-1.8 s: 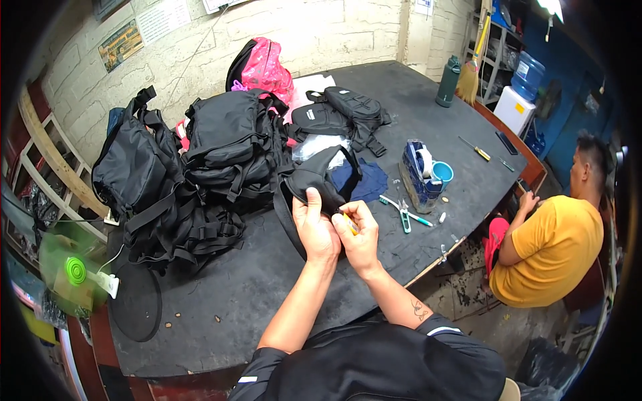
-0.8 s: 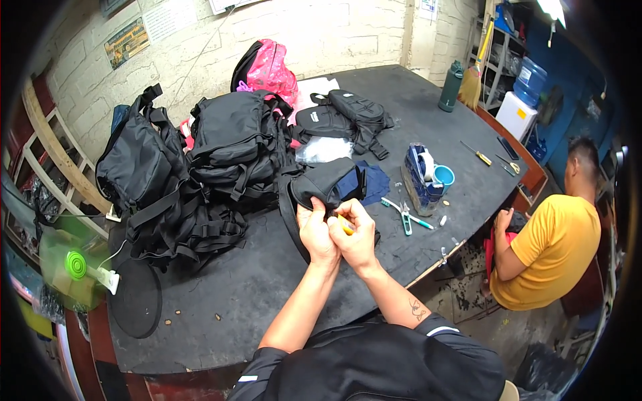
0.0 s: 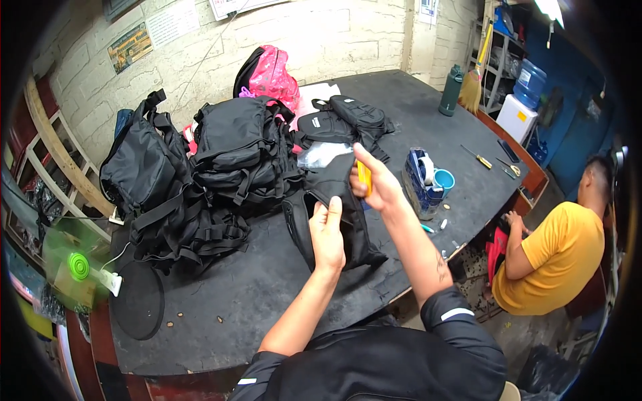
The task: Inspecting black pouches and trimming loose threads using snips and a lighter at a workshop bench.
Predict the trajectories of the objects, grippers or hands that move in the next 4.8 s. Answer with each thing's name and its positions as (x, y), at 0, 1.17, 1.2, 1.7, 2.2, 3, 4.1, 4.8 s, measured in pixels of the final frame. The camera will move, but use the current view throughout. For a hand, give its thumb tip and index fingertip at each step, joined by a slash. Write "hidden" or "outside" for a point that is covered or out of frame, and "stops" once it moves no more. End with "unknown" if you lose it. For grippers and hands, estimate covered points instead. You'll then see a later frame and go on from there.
black Yamaha pouch with straps: (339, 213) (328, 246) (329, 246) (332, 251) (315, 248) (322, 247) (313, 224) (321, 224)
yellow lighter: (364, 177) (340, 218) (341, 218) (362, 187) (366, 229) (338, 223) (389, 178) (375, 190)
left hand: (332, 198)/(345, 199) (285, 179)/(288, 169) (284, 180)/(288, 169) (315, 223)/(281, 180) (267, 209)/(247, 191) (286, 191)/(284, 192) (231, 209)/(253, 197) (254, 204)/(266, 199)
right hand: (357, 150)/(347, 161) (326, 223)/(338, 208) (326, 219)/(338, 205) (347, 183)/(356, 188) (365, 234)/(362, 231) (316, 231)/(320, 195) (375, 175)/(382, 162) (370, 170)/(371, 167)

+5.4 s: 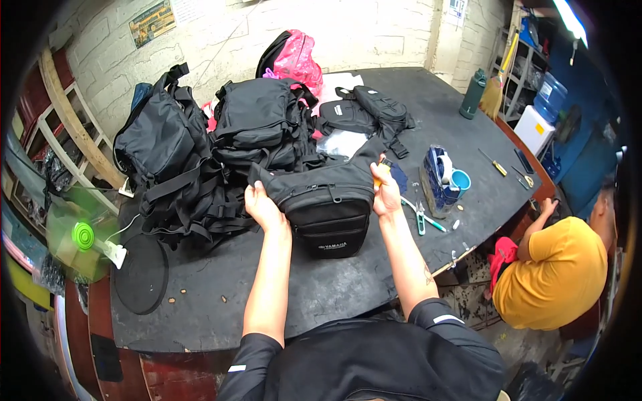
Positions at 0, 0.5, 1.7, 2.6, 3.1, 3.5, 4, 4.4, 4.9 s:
black Yamaha pouch with straps: (327, 211) (323, 216) (333, 270) (307, 262) (329, 268) (329, 269) (333, 273) (312, 270) (323, 252)
yellow lighter: (379, 175) (381, 175) (406, 222) stops
left hand: (258, 181)/(262, 178) (325, 160)/(329, 154) (310, 202)/(303, 193) (270, 206)/(258, 202) (296, 207)/(273, 201) (302, 208)/(278, 201) (286, 202)/(269, 199) (306, 226)/(302, 187) (220, 245)/(209, 218)
right hand: (374, 165)/(378, 154) (344, 175)/(363, 173) (312, 236)/(317, 209) (373, 201)/(374, 184) (320, 228)/(328, 201) (311, 247)/(317, 189) (300, 249)/(312, 178) (324, 230)/(315, 185) (369, 191)/(374, 180)

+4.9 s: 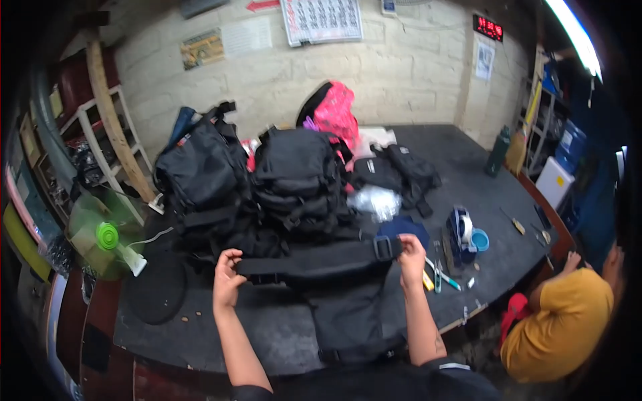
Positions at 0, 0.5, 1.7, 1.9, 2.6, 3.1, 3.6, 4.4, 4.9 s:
black Yamaha pouch with straps: (343, 301) (350, 314) (341, 312) stops
yellow lighter: (427, 281) (427, 281) (352, 259) (356, 261) (354, 265) (353, 265) (353, 266) (378, 242) (365, 257)
left hand: (246, 279)/(239, 253) (371, 264)/(368, 232) (328, 229)/(327, 238) (331, 230)/(330, 239) (330, 234)/(328, 240) (330, 235)/(329, 241) (329, 236)/(329, 242) (363, 250)/(349, 233) (341, 235)/(335, 241)
right hand: (392, 248)/(398, 238) (377, 256)/(379, 245) (353, 246)/(350, 248) (342, 255)/(349, 252) (343, 260)/(349, 253) (342, 262)/(349, 255) (341, 262)/(350, 256) (362, 239)/(362, 244) (350, 253)/(360, 250)

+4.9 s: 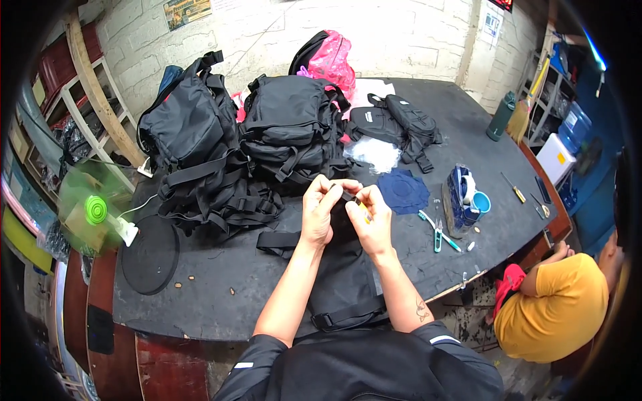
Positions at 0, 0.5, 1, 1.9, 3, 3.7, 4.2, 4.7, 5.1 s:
black Yamaha pouch with straps: (341, 274) (340, 274) (340, 274) (340, 276) (338, 254) (336, 233) (337, 229) stops
yellow lighter: (365, 211) (359, 216) (361, 216) (360, 217) (393, 244) (384, 252) (380, 241) hidden hidden
left hand: (339, 186)/(331, 193) (336, 189)/(328, 194) (330, 186)/(323, 195) (338, 188)/(327, 194) (321, 119)/(331, 123) (350, 268)/(355, 259) (344, 247)/(339, 254) (342, 247)/(338, 254) (337, 250)/(333, 256)
right hand: (348, 206)/(359, 204) (345, 212)/(356, 206) (343, 209)/(355, 206) (345, 212)/(357, 207) (376, 253)/(384, 239) (377, 254)/(380, 237) (370, 240)/(385, 224) (387, 225)/(394, 217) (386, 224)/(388, 220)

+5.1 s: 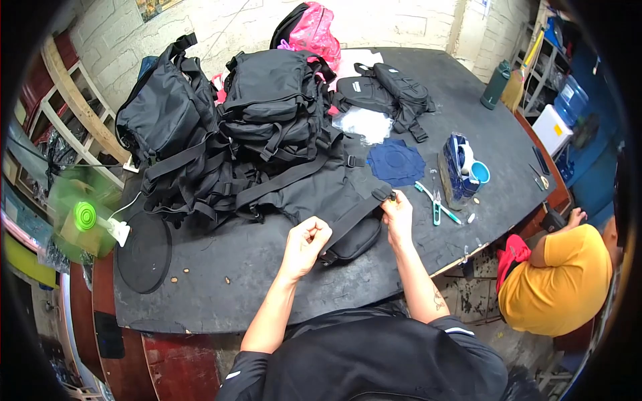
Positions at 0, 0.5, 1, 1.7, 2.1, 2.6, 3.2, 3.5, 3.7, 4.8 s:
black Yamaha pouch with straps: (329, 204) (328, 202) (332, 206) (316, 212) (323, 199) (255, 78) (260, 81) stops
yellow lighter: hidden hidden (383, 215) hidden hidden (374, 231) (403, 216) (416, 210) stops
black Yamaha pouch with straps: (402, 87) (402, 87) (402, 87) (402, 87) (402, 87) (402, 87) (402, 87) (402, 85) (401, 90) (325, 194)
left hand: (331, 230)/(327, 237) (327, 230)/(324, 236) (324, 215)/(323, 208) (282, 211)/(277, 215) (315, 222)/(283, 196) (236, 93)/(236, 84) (342, 207)/(336, 190) (352, 219)/(346, 198) (351, 220)/(345, 200) (301, 188)/(280, 179)
right hand: (381, 198)/(383, 194) (378, 199)/(380, 196) (370, 217)/(372, 205) (371, 212)/(379, 209) (368, 228)/(367, 228) (360, 233)/(361, 234) (394, 182)/(404, 171) (400, 115)/(418, 115) (409, 108)/(418, 121) (368, 280)/(388, 280)

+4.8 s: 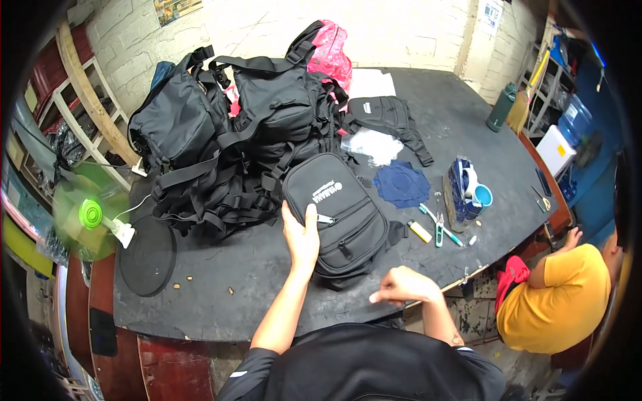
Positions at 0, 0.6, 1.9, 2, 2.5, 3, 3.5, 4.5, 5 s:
black Yamaha pouch with straps: (334, 213) (351, 209) (348, 234) (348, 230) (337, 214) (347, 182) (334, 186) (293, 219) (305, 245)
left hand: (311, 205)/(290, 195) (332, 212)/(327, 195) (360, 260)/(363, 242) (365, 268)/(369, 254) (315, 201)/(319, 192) (292, 212)/(316, 199) (310, 229)/(325, 207) (253, 235)/(270, 212) (282, 242)/(295, 213)
right hand: (371, 298)/(390, 298) (365, 210)/(373, 217) (359, 211)/(369, 202) (367, 184)/(376, 183) (346, 266)/(343, 243) (404, 194)/(381, 187) (386, 200)/(372, 197) (356, 253)/(351, 276) (446, 226)/(450, 222)

